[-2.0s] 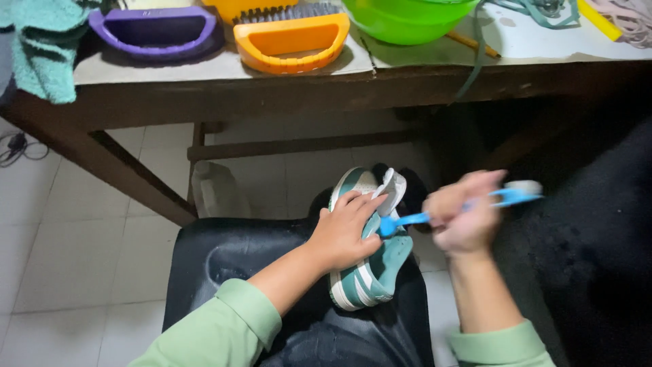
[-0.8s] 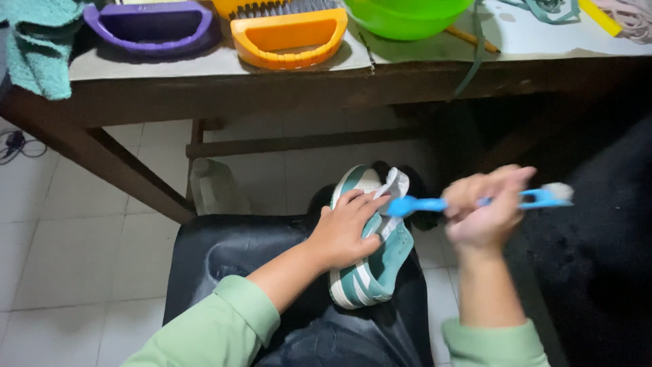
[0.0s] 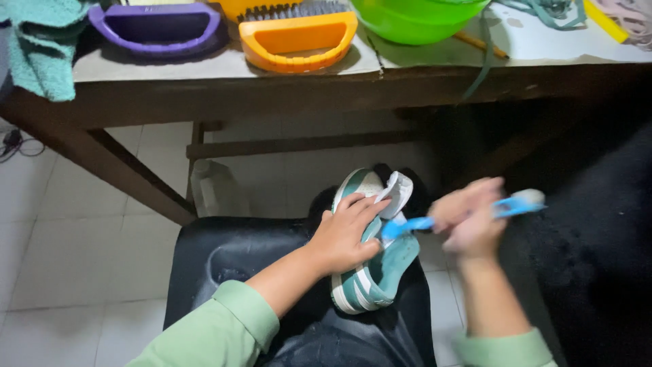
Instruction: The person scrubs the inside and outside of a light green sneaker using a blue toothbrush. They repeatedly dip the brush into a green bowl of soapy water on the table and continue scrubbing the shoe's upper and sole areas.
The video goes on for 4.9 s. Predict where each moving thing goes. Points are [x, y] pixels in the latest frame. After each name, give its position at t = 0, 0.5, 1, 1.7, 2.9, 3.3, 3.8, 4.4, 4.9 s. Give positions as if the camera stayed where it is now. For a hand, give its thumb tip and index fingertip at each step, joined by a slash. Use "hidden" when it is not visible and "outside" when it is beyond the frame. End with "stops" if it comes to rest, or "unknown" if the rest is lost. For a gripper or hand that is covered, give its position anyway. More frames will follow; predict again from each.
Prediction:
blue long-handled toothbrush: [464, 216] [518, 200] [480, 207] [511, 205] [456, 226] [488, 208] [497, 221] [540, 208] [460, 232]
left hand: [373, 244]/[388, 203] [380, 243]/[391, 202] [385, 245]/[392, 198] [391, 248]/[397, 203] [382, 238]/[393, 200] [388, 240]/[396, 202] stops
right hand: [488, 187]/[465, 212] [564, 169]/[522, 194] [535, 183]/[496, 204] [561, 182]/[518, 203] [514, 186]/[478, 214] [524, 174]/[491, 204] [550, 190]/[510, 215] [574, 175]/[539, 203] [519, 191]/[482, 224]

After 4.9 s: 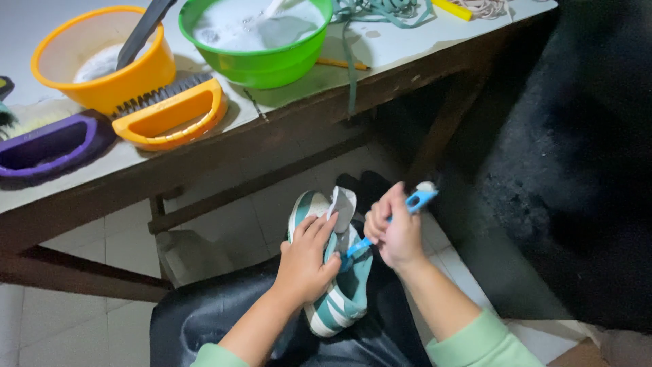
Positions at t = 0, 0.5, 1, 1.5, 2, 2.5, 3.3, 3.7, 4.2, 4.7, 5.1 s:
blue long-handled toothbrush: [387, 224] [438, 193] [410, 214] [400, 226] [455, 183] [396, 225] [401, 214] [427, 206] [425, 214] [416, 215] [432, 209]
right hand: [422, 171]/[402, 211] [464, 160]/[436, 187] [446, 172]/[421, 202] [420, 182]/[401, 215] [482, 148]/[449, 175] [438, 182]/[407, 215] [430, 178]/[402, 206] [459, 170]/[426, 193] [466, 177]/[432, 203] [448, 175]/[420, 205] [463, 172]/[436, 198]

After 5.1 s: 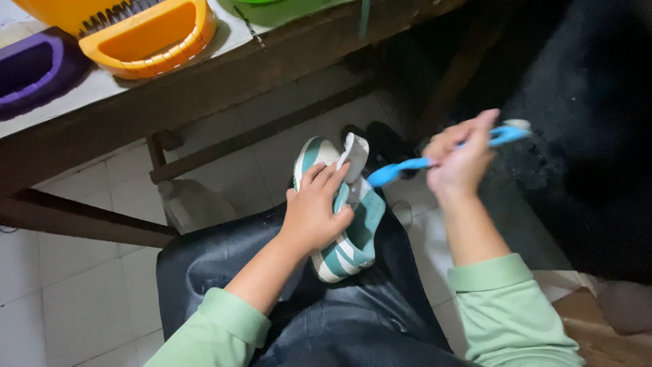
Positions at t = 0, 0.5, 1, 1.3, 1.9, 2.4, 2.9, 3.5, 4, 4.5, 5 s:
green and white sneaker: [339, 210] [338, 209] [329, 209] [308, 212] [280, 189] [284, 166] [299, 184] [323, 213] stops
blue long-handled toothbrush: [448, 154] [450, 166] [444, 170] [395, 171] outside outside outside [383, 229] [400, 209] [421, 206] [457, 182]
left hand: [345, 206]/[346, 163] [344, 204]/[345, 163] [320, 204]/[325, 162] [277, 190]/[291, 145] [239, 143]/[275, 108] [244, 147]/[279, 109] [271, 172]/[281, 122] [329, 215]/[340, 169] [333, 217]/[343, 176] [332, 213]/[339, 173] [325, 209]/[333, 172]
right hand: [489, 111]/[455, 142] [501, 123]/[461, 151] [483, 127]/[446, 168] [418, 138]/[407, 177] outside outside outside [392, 198]/[391, 234] [412, 175]/[393, 215] [452, 163]/[426, 197] [470, 153]/[441, 184]

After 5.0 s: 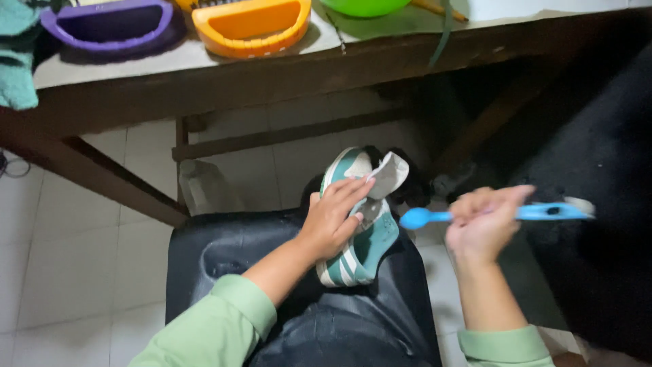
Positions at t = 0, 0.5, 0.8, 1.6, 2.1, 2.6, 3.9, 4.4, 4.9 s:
blue long-handled toothbrush: [495, 214] [426, 229] [420, 227] [498, 206] [425, 226] [493, 205] [488, 202] [429, 216] [495, 205]
right hand: [513, 190]/[479, 214] [444, 193]/[419, 228] [433, 187]/[413, 224] [515, 183]/[478, 207] [444, 189]/[416, 225] [510, 181]/[464, 207] [507, 177]/[463, 203] [480, 176]/[444, 206] [528, 184]/[494, 203]

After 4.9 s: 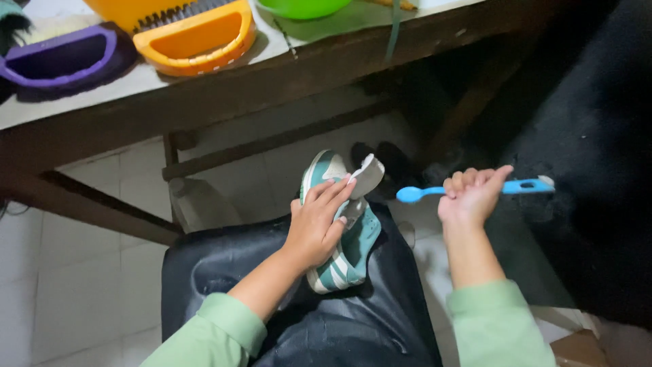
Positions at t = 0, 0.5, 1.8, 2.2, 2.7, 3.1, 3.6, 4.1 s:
blue long-handled toothbrush: [475, 190] [387, 279] [403, 284] [395, 272] [399, 271] [390, 264] [388, 257] [385, 263]
right hand: [505, 166]/[473, 189] [364, 292]/[384, 286] [391, 273]/[387, 285] [392, 272]/[390, 285] [393, 266]/[387, 284] [378, 260]/[375, 275] [377, 250]/[375, 273] [368, 261]/[372, 277]

